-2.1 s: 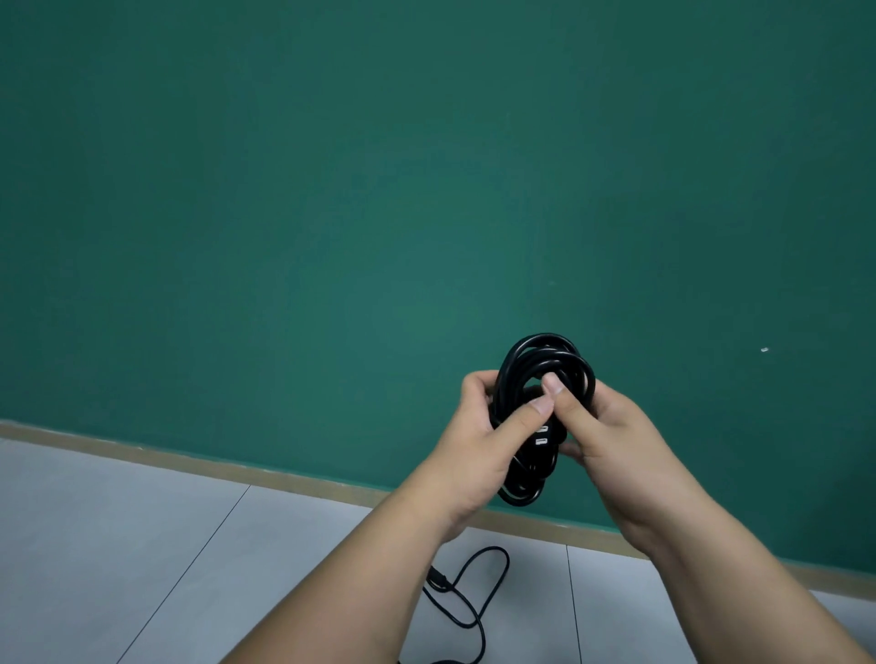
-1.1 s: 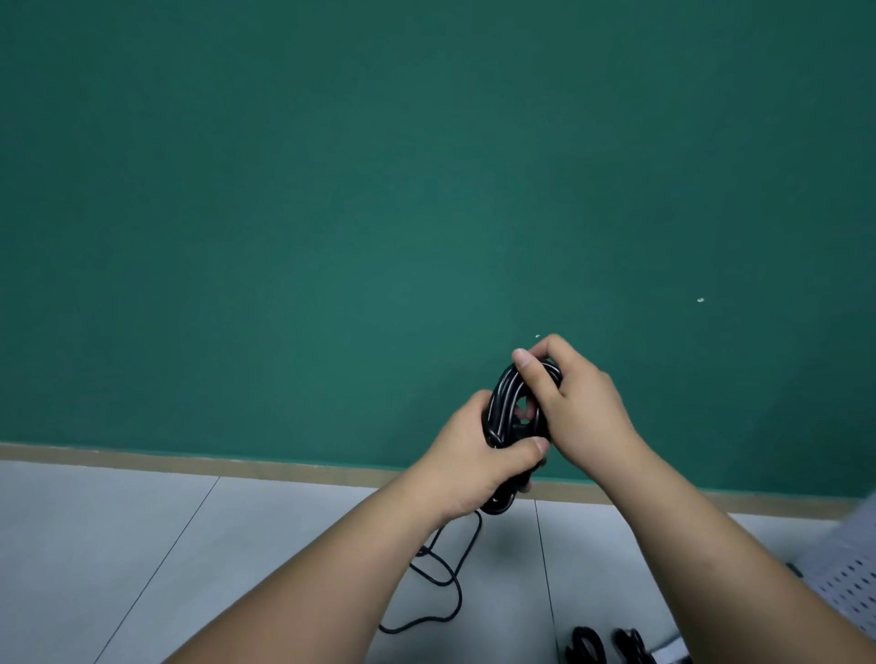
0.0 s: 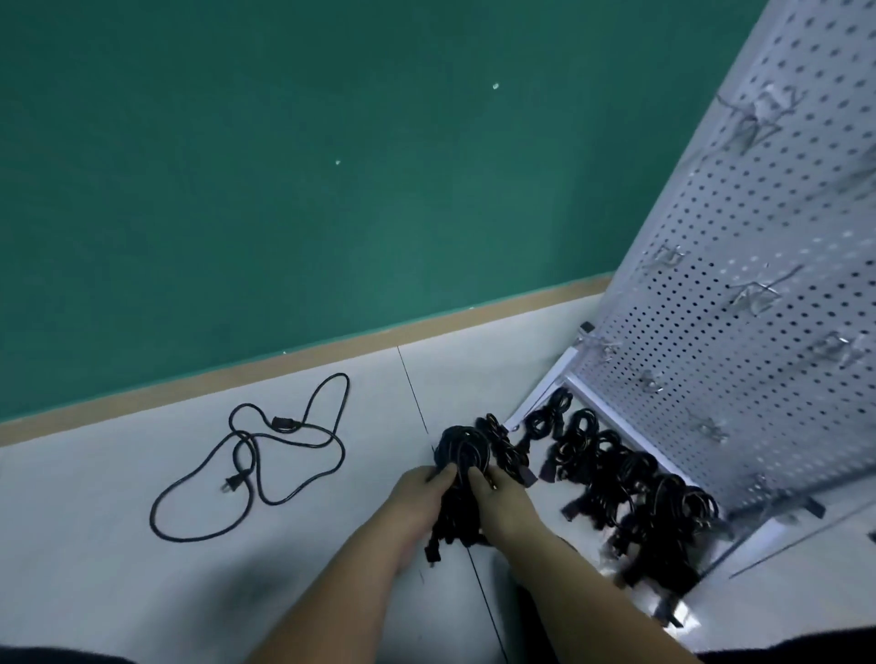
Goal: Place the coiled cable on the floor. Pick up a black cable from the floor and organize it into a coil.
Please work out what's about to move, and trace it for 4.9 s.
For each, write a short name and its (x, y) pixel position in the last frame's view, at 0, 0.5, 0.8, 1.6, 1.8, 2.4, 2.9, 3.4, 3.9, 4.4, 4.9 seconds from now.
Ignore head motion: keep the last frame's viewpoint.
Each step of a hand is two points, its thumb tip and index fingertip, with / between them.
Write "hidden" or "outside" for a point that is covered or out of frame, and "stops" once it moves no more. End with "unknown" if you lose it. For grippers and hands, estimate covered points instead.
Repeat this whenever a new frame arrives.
black power cable: (461, 472) (447, 476) (439, 475) (431, 447) (431, 447) hidden hidden hidden hidden hidden hidden
black power cable: (255, 449) (255, 449) (255, 449) (237, 424) (235, 430) (203, 410) (172, 413) (118, 357) (16, 306) (18, 306) (34, 280)
left hand: (453, 463)/(464, 481) (439, 482)/(444, 480) (437, 493)/(436, 479) (312, 496)/(300, 471) (307, 502)/(305, 491) (251, 380)/(248, 384) (137, 248)/(77, 179) (63, 197)/(132, 199) (167, 209)/(175, 236) (179, 199)/(203, 244) (162, 205)/(192, 224)
right hand: (472, 467)/(464, 475) (448, 504)/(455, 472) (459, 492)/(466, 460) (361, 465)/(360, 438) (359, 464)/(359, 440) (260, 348)/(273, 335) (179, 204)/(111, 138) (186, 240)/(169, 224) (157, 241)/(133, 200) (174, 177)/(144, 148) (217, 171)/(183, 178)

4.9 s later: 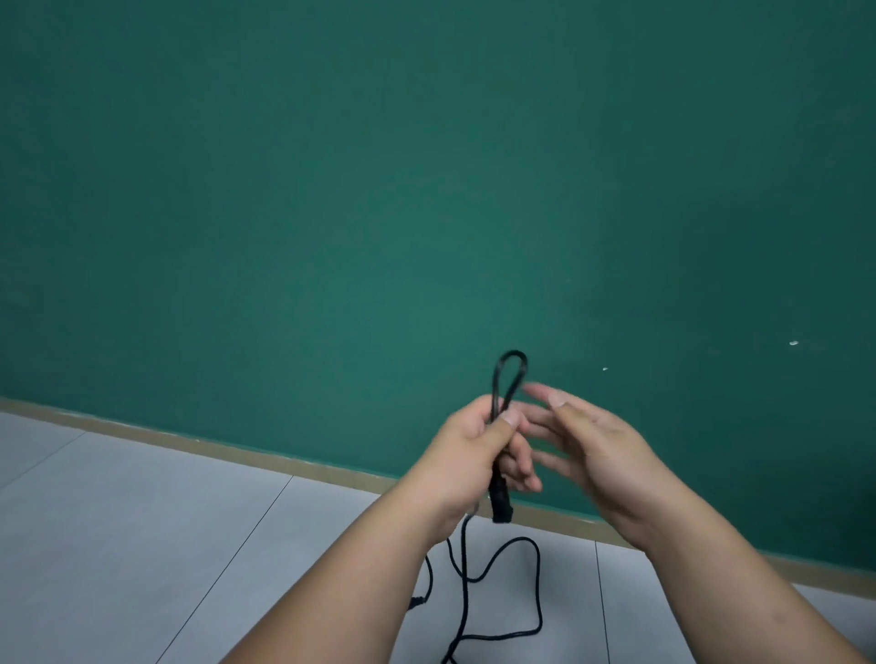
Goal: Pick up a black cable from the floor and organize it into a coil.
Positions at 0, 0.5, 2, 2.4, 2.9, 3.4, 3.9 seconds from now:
black power cable: (498, 486) (463, 421) (520, 410) (527, 452) (527, 455) (529, 440) (439, 404)
left hand: (513, 412)/(524, 427) (437, 366)/(449, 363) (521, 412)/(529, 430) (531, 425)/(539, 442) (515, 396)/(535, 429) (537, 413)/(553, 446) (430, 363)/(436, 370)
right hand: (551, 398)/(524, 391) (462, 487)/(457, 487) (577, 385)/(567, 378) (552, 396)/(554, 394) (556, 396)/(559, 388) (560, 391)/(545, 375) (494, 488)/(488, 511)

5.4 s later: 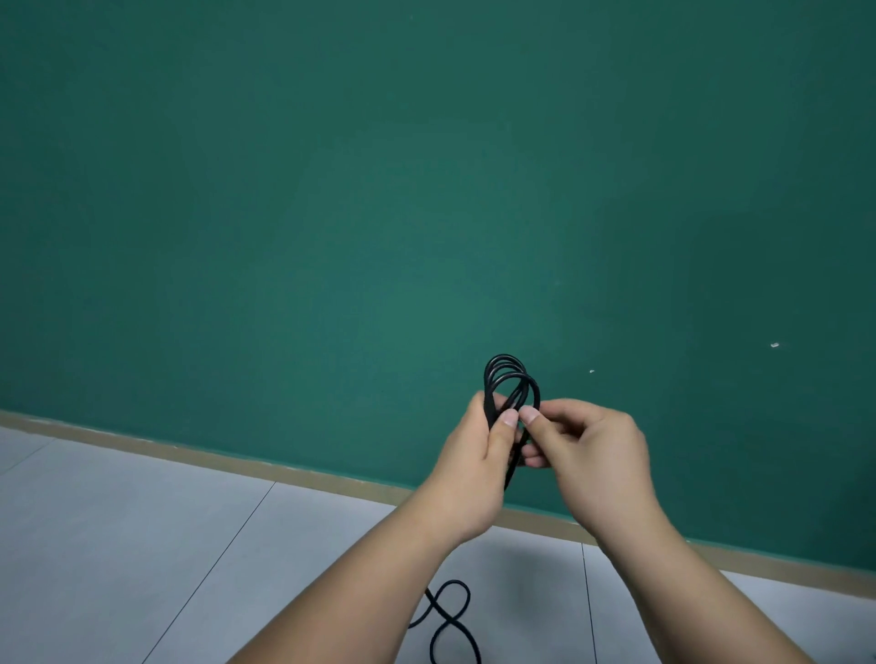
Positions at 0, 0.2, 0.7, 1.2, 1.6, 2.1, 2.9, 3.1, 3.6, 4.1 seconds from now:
black power cable: (509, 404) (508, 411) (528, 442) (525, 452) (455, 419) (377, 374) (482, 424) (495, 405) (515, 431) (533, 453)
left hand: (510, 410)/(523, 414) (511, 411)/(525, 414) (533, 415)/(528, 446) (544, 434)/(547, 461) (456, 371)/(468, 384) (384, 358)/(394, 364) (495, 416)/(506, 423) (496, 414)/(503, 428) (524, 436)/(526, 445) (540, 465)/(523, 472)
right hand: (529, 410)/(521, 419) (528, 405)/(525, 428) (542, 393)/(525, 394) (548, 389)/(529, 385) (510, 429)/(481, 461) (477, 476)/(466, 479) (542, 419)/(540, 424) (543, 399)/(538, 402) (540, 402)/(545, 407) (532, 408)/(535, 429)

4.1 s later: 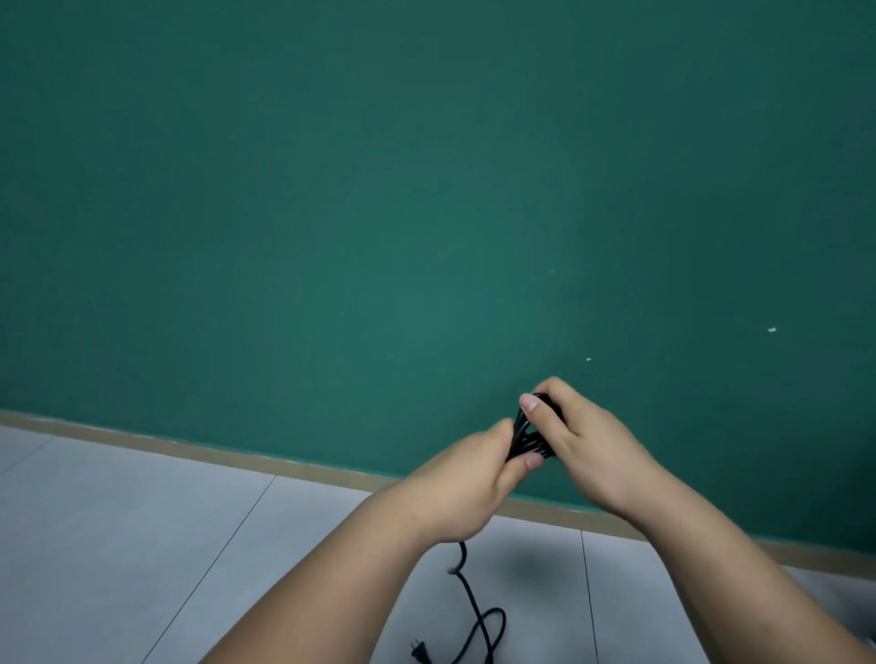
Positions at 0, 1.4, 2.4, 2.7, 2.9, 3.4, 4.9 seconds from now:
black power cable: (528, 441) (416, 383) (502, 439) (476, 422) (469, 399) (501, 419) (524, 465)
left hand: (535, 452)/(519, 460) (421, 359)/(424, 366) (522, 392)/(530, 433) (492, 404)/(499, 416) (476, 400)/(485, 411) (511, 414)/(528, 407) (545, 456)/(550, 471)
right hand: (527, 395)/(530, 417) (491, 426)/(475, 433) (511, 415)/(561, 404) (538, 411)/(548, 409) (538, 405)/(541, 412) (536, 386)/(537, 395) (542, 372)/(515, 388)

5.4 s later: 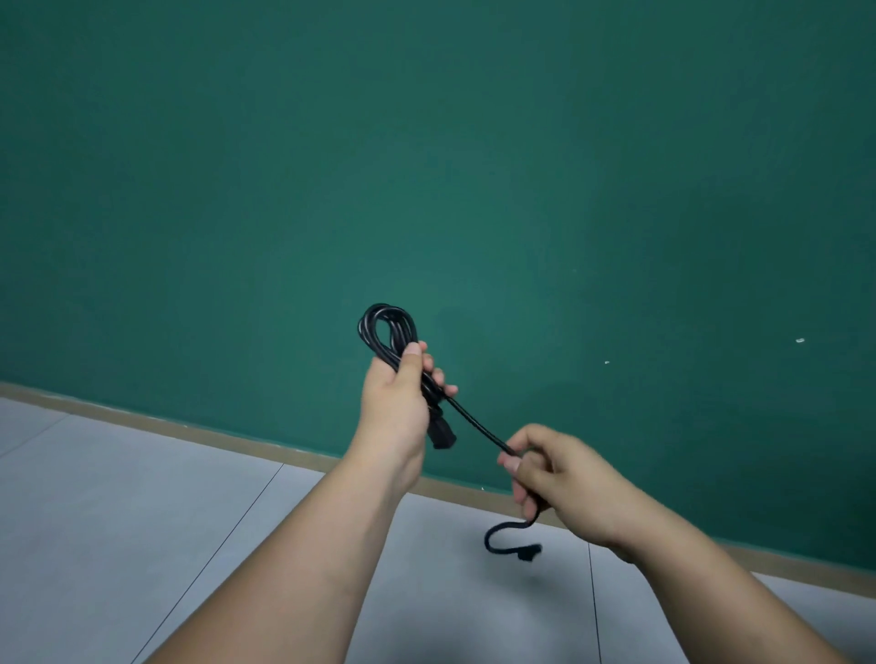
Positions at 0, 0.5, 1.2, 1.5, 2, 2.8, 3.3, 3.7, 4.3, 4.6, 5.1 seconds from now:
black power cable: (411, 367) (475, 411) (503, 416) (513, 426) (543, 461) (428, 373) (500, 438) (549, 503) (499, 434) (486, 431) (524, 431)
left hand: (415, 347)/(427, 351) (488, 372)/(500, 411) (529, 421)/(517, 430) (535, 425)/(547, 423) (573, 470)/(566, 475) (451, 353)/(447, 374) (540, 490)/(544, 451) (522, 538)/(534, 526) (530, 453)/(498, 432) (496, 454)/(487, 411) (504, 446)/(492, 434)
right hand: (508, 458)/(504, 464) (517, 427)/(536, 402) (552, 398)/(558, 399) (541, 402)/(552, 407) (541, 383)/(548, 421) (528, 428)/(524, 432) (538, 462)/(547, 431) (544, 460)/(535, 452) (532, 444)/(545, 473) (516, 468)/(518, 493) (523, 454)/(510, 482)

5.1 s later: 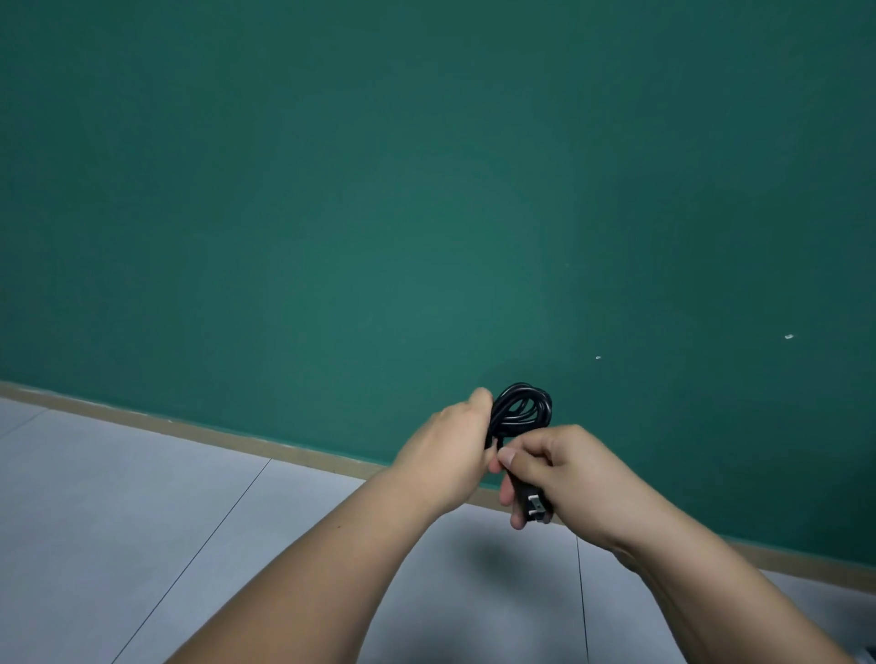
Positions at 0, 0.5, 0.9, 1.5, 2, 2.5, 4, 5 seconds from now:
black power cable: (513, 427) (530, 446) (526, 442) (526, 422) (521, 411) (495, 379) (564, 406) (529, 377)
left hand: (494, 441)/(481, 429) (540, 467)/(529, 460) (525, 443)/(507, 458) (532, 430)/(517, 411) (529, 423)/(513, 421) (506, 387)/(504, 373) (564, 424)/(569, 399) (520, 387)/(533, 389)
right hand: (512, 450)/(499, 478) (517, 432)/(501, 410) (526, 414)/(505, 408) (543, 422)/(548, 363) (522, 404)/(531, 412) (535, 386)/(544, 383) (564, 377)/(564, 349) (570, 367)/(546, 354)

